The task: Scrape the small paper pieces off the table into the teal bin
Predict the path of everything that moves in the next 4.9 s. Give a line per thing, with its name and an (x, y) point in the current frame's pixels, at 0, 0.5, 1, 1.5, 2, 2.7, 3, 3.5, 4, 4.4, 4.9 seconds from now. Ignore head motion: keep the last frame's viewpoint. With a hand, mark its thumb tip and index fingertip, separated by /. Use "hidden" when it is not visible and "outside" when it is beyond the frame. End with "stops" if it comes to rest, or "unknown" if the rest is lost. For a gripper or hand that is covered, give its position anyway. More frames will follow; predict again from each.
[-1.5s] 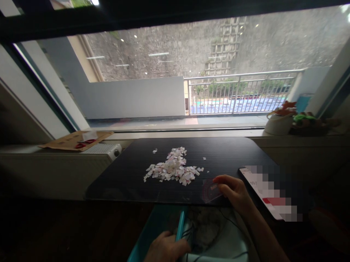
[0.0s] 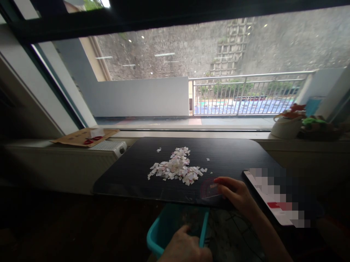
teal plastic bin: (178, 227) (179, 228) (178, 226) (165, 224) (159, 228) stops
translucent pink plastic scraper: (211, 190) (211, 189) (200, 194) (205, 175) (202, 179) (208, 180) (198, 180) (207, 184) (212, 176) stops
left hand: outside/(198, 261) outside/(198, 261) outside/(197, 261) (190, 256)/(185, 252) (186, 261)/(181, 258) outside (185, 261)/(182, 260) outside outside outside outside/(184, 261)
right hand: (218, 186)/(213, 183) (217, 188)/(213, 185) (211, 192)/(207, 190) (211, 177)/(208, 173) (207, 178)/(204, 175) (213, 179)/(211, 177) (207, 181)/(205, 178) (213, 185)/(210, 182) (219, 181)/(217, 177) (222, 182)/(219, 180) (223, 181)/(220, 179)

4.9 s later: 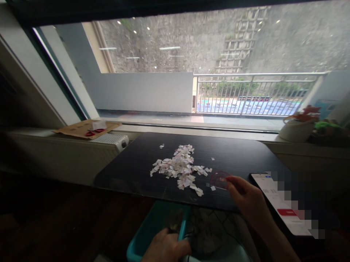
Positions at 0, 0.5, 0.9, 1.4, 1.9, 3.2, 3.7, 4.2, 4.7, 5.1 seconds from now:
teal plastic bin: (160, 228) (161, 229) (160, 229) (161, 229) (161, 230) (161, 230) (162, 230) (168, 230) stops
translucent pink plastic scraper: (220, 180) (217, 182) (213, 187) (224, 185) (225, 184) (230, 188) (230, 190) (234, 190) (228, 184) (232, 187)
left hand: outside outside outside outside outside outside outside outside outside outside/(195, 261)
right hand: (230, 184)/(226, 181) (223, 186)/(220, 184) (223, 188)/(220, 186) (230, 187)/(227, 186) (233, 189)/(229, 187) (238, 193)/(235, 191) (240, 194)/(236, 191) (242, 192)/(238, 189) (238, 190)/(233, 187) (242, 194)/(237, 191)

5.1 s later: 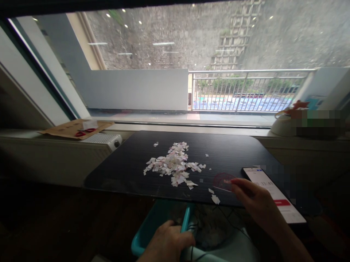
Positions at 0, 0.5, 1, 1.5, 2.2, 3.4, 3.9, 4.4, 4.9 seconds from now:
teal plastic bin: (162, 226) (163, 226) (158, 227) (159, 227) (161, 227) (179, 220) (179, 220) (176, 221) (164, 225)
translucent pink plastic scraper: (224, 182) (230, 197) (202, 182) (212, 192) (210, 192) (206, 185) (205, 196) (203, 195) (189, 176)
left hand: outside/(189, 255) outside/(189, 257) outside/(185, 252) outside/(185, 256) outside/(189, 255) (203, 261)/(205, 258) (201, 259)/(204, 256) (199, 259)/(200, 254) (185, 261)/(183, 254)
right hand: (234, 188)/(230, 186) (241, 198)/(237, 196) (212, 185)/(208, 184) (220, 194)/(218, 193) (220, 197)/(216, 195) (215, 190)/(211, 189) (215, 200)/(211, 200) (212, 200)/(208, 199) (198, 179)/(195, 178)

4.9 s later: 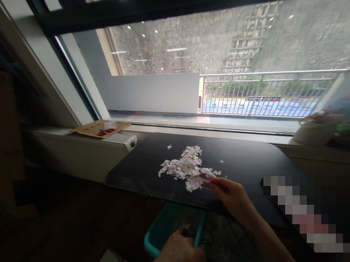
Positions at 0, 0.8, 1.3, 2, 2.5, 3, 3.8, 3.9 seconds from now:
translucent pink plastic scraper: (204, 181) (230, 185) (236, 185) (236, 189) (232, 185) (228, 185) (243, 198) (244, 195)
right hand: (214, 186)/(210, 184) (238, 188)/(233, 185) (248, 190)/(243, 186) (246, 193)/(241, 190) (240, 190)/(235, 185) (238, 188)/(233, 185) (255, 203)/(249, 198) (254, 201)/(248, 197)

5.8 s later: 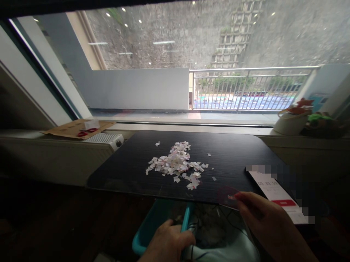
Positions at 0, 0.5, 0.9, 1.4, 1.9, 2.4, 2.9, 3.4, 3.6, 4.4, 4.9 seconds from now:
teal plastic bin: (163, 226) (178, 224) (182, 224) (188, 226) (191, 225) (191, 224) (190, 225) (190, 224) (186, 224) (167, 227) (166, 227)
translucent pink plastic scraper: (228, 196) (223, 177) (209, 178) (219, 181) (214, 192) (219, 189) (213, 197) (217, 197) (214, 193) (219, 180) (217, 179)
left hand: outside/(190, 255) (202, 259)/(203, 255) (207, 258)/(208, 253) (213, 260)/(213, 257) (215, 260)/(212, 259) (216, 261)/(212, 259) (215, 261)/(213, 259) (214, 261)/(212, 259) (210, 261)/(211, 256) (189, 258)/(191, 257) (188, 258)/(191, 258)
right hand: (238, 199)/(233, 197) (233, 185)/(228, 182) (219, 183)/(214, 181) (228, 187)/(223, 184) (225, 194)/(219, 194) (230, 195)/(224, 193) (227, 201)/(222, 200) (230, 206)/(225, 205) (224, 200)/(219, 200) (229, 186)/(224, 183) (227, 184)/(223, 182)

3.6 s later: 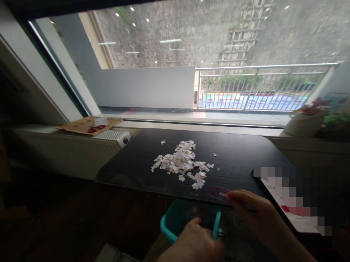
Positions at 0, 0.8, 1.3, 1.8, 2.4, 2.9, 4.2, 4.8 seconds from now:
teal plastic bin: (190, 223) (171, 225) (170, 224) (170, 224) (170, 225) (182, 224) (185, 223) (202, 229)
translucent pink plastic scraper: (219, 194) (225, 181) (223, 180) (231, 176) (235, 179) (234, 181) (236, 192) (231, 204)
left hand: (214, 261)/(215, 257) (192, 256)/(195, 256) (192, 257)/(194, 257) (191, 261)/(194, 258) (191, 257)/(194, 259) (206, 256)/(207, 257) (208, 261)/(211, 261) outside
right hand: (230, 201)/(225, 201) (235, 187)/(230, 184) (234, 186)/(229, 183) (240, 181)/(237, 179) (246, 186)/(242, 183) (244, 187)/(240, 184) (249, 199)/(244, 196) (245, 213)/(240, 212)

